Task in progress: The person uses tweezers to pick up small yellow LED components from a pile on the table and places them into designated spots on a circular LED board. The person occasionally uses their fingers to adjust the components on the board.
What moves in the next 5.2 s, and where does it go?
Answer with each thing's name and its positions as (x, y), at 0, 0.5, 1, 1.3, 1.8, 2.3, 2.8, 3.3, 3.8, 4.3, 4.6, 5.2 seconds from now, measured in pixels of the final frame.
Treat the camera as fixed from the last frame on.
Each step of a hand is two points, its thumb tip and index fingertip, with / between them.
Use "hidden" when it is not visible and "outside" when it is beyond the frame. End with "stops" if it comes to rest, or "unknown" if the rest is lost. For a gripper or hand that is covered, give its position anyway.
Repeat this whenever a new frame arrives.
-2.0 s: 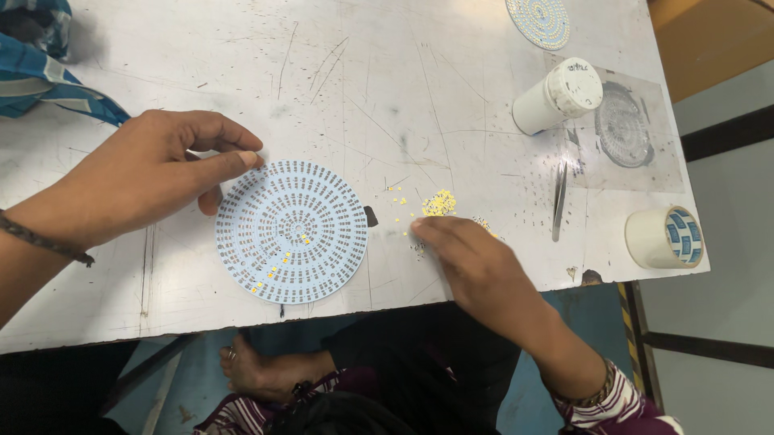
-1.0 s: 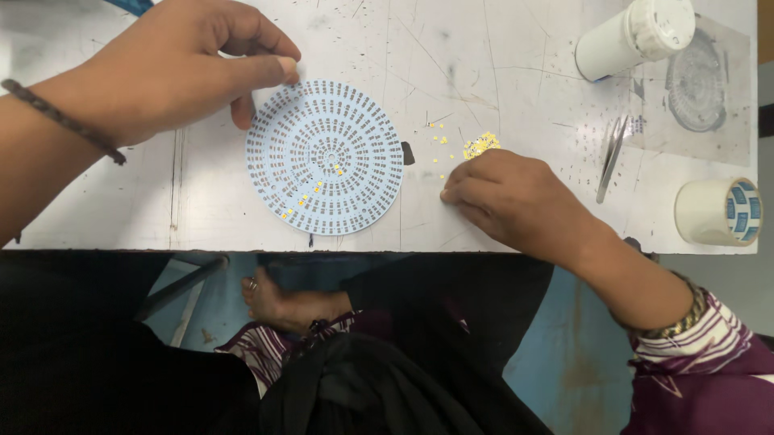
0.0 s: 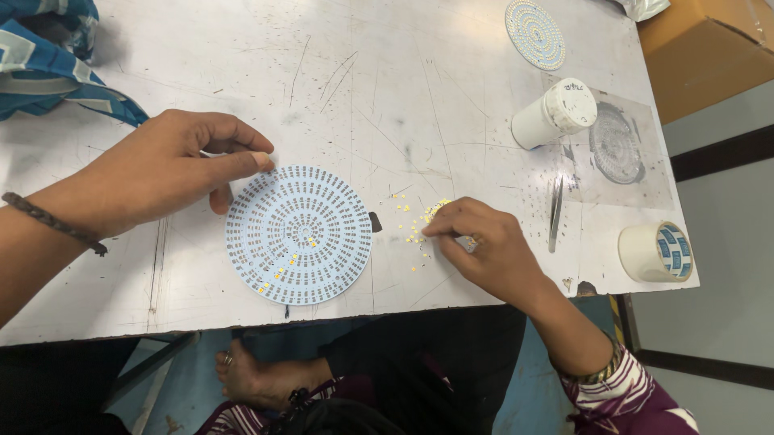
right hand: (441, 238)/(429, 229) (450, 249)/(432, 238) (452, 254)/(428, 244) (457, 251)/(432, 238) (456, 264)/(433, 252) (455, 269)/(428, 255) (456, 269)/(426, 254) (420, 280)/(420, 271) (484, 286)/(470, 265) (436, 278)/(421, 266) (435, 272)/(421, 267) (434, 262)/(425, 253)

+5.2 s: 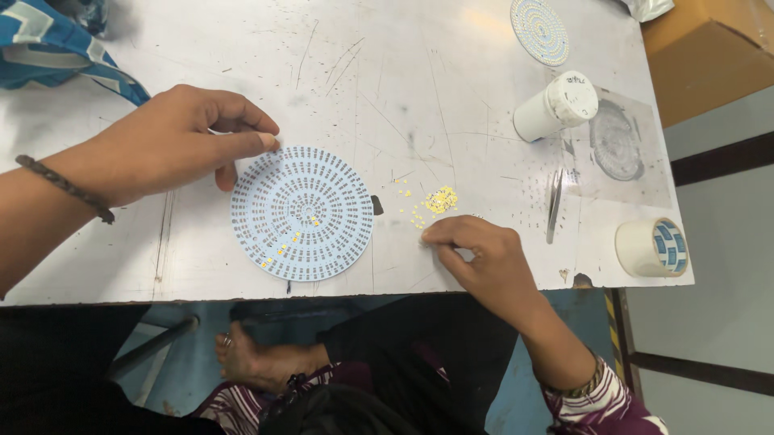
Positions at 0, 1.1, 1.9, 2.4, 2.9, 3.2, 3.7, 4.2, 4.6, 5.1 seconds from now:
right hand: (437, 245)/(429, 235) (431, 243)/(436, 241) (431, 243)/(433, 236) (431, 236)/(432, 228) (428, 261)/(431, 237) (424, 253)/(430, 244) (436, 231)/(434, 226) (431, 237)/(436, 230) (439, 245)/(441, 232) (452, 250)/(435, 238)

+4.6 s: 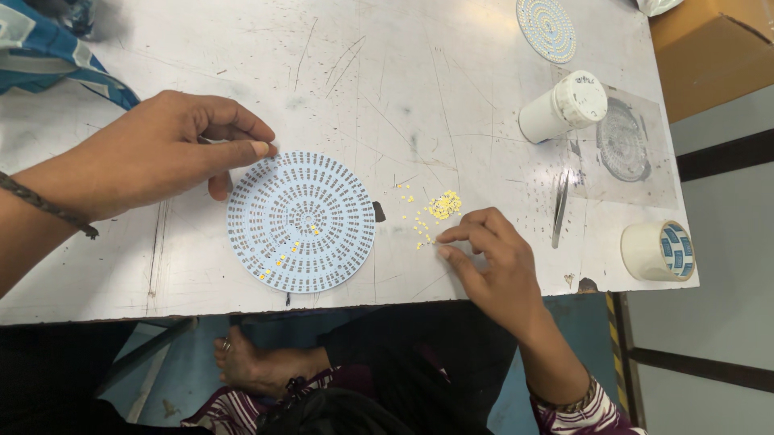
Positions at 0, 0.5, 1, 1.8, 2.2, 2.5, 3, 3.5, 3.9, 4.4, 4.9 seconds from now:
right hand: (438, 251)/(440, 239) (451, 256)/(434, 244) (436, 254)/(435, 243) (427, 256)/(426, 243) (420, 245)/(424, 243) (427, 248)/(429, 246) (431, 237)/(430, 233) (454, 237)/(455, 229) (434, 240)/(441, 235) (449, 223)/(448, 218) (430, 252)/(436, 248)

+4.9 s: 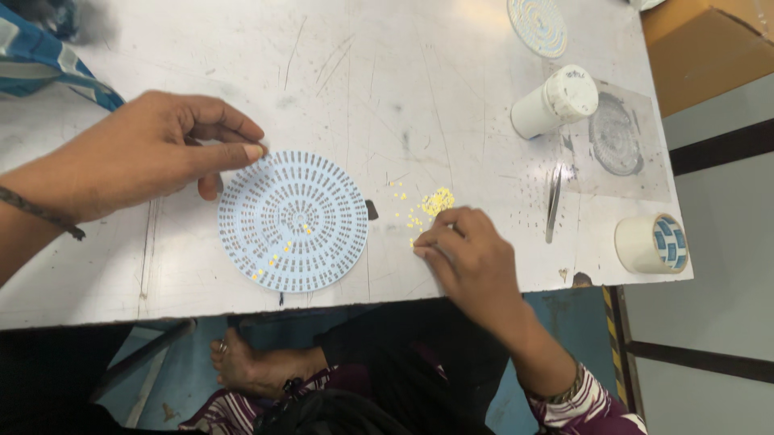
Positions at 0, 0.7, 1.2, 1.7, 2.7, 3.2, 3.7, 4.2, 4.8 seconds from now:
right hand: (419, 249)/(426, 244) (424, 210)/(391, 183) (444, 256)/(410, 253) (426, 214)/(433, 206) (393, 175)/(392, 169) (372, 182)/(380, 180) (377, 156)/(375, 152) (416, 169)/(377, 156) (413, 193)/(375, 181)

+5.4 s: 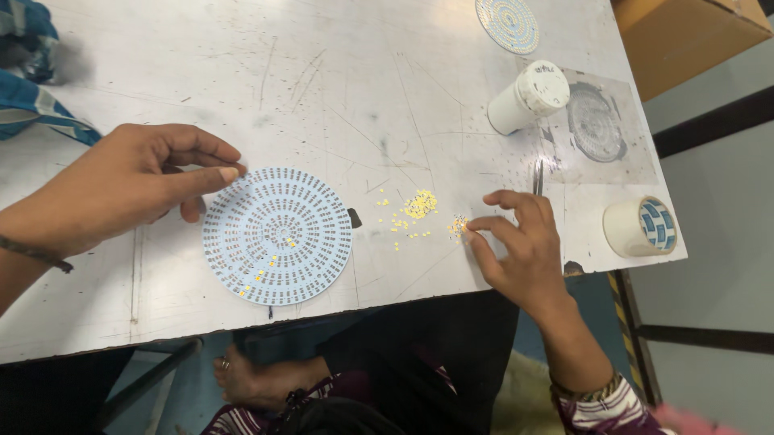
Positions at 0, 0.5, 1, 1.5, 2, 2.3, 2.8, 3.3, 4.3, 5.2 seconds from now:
large pale blue circular LED board: (278, 236) (278, 236) (278, 236) (278, 236) (278, 236) (278, 236) (322, 242) (314, 256) (303, 282) (323, 291)
metal tweezers: (538, 191) (538, 191) (538, 191) (539, 208) (535, 237) (540, 267) (487, 267) (470, 291) (476, 314) (454, 305)
left hand: (233, 180)/(233, 170) (229, 181)/(227, 163) (194, 195)/(193, 173) (253, 165)/(244, 149) (200, 172)/(208, 150) (197, 184)/(215, 163) (152, 200)/(213, 179) (236, 153)/(245, 142) (243, 169)/(246, 162) (249, 208)/(260, 187)
right hand: (477, 235)/(477, 227) (506, 235)/(488, 211) (482, 230)/(485, 218) (534, 191)/(549, 201) (540, 226)/(531, 223) (540, 277)/(522, 252) (487, 260)/(470, 236) (465, 284)/(447, 260) (451, 315)/(460, 305) (429, 297)/(436, 285)

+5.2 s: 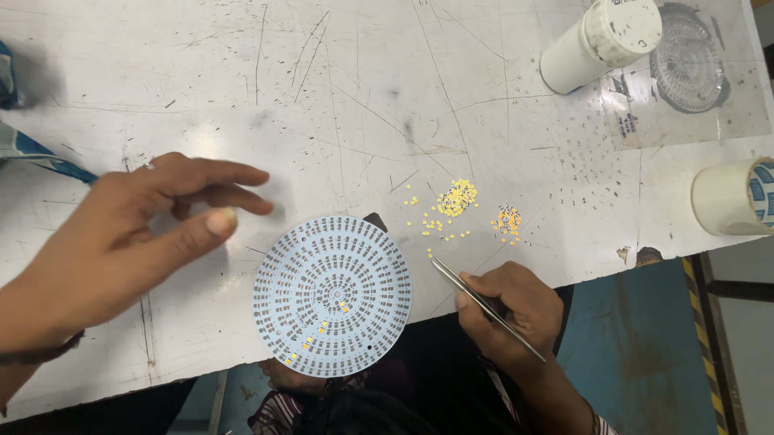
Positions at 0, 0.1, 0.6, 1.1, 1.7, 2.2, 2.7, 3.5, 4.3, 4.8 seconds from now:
metal tweezers: (489, 309) (485, 307) (462, 336) (416, 339) (423, 344) (494, 296) (495, 291) (428, 308) (418, 343) (413, 341)
left hand: (232, 222)/(249, 182) (248, 229)/(267, 189) (234, 256)/(262, 197) (232, 282)/(261, 210) (234, 282)/(256, 216) (233, 269)/(255, 212) (241, 264)/(259, 207) (235, 268)/(251, 213) stops
right hand: (461, 290)/(469, 276) (459, 289)/(467, 275) (431, 309)/(438, 305) (389, 323)/(395, 312) (394, 328)/(402, 317) (467, 281)/(475, 268) (468, 276)/(475, 263) (401, 313)/(396, 291) (387, 328)/(394, 314) (385, 325)/(390, 312)

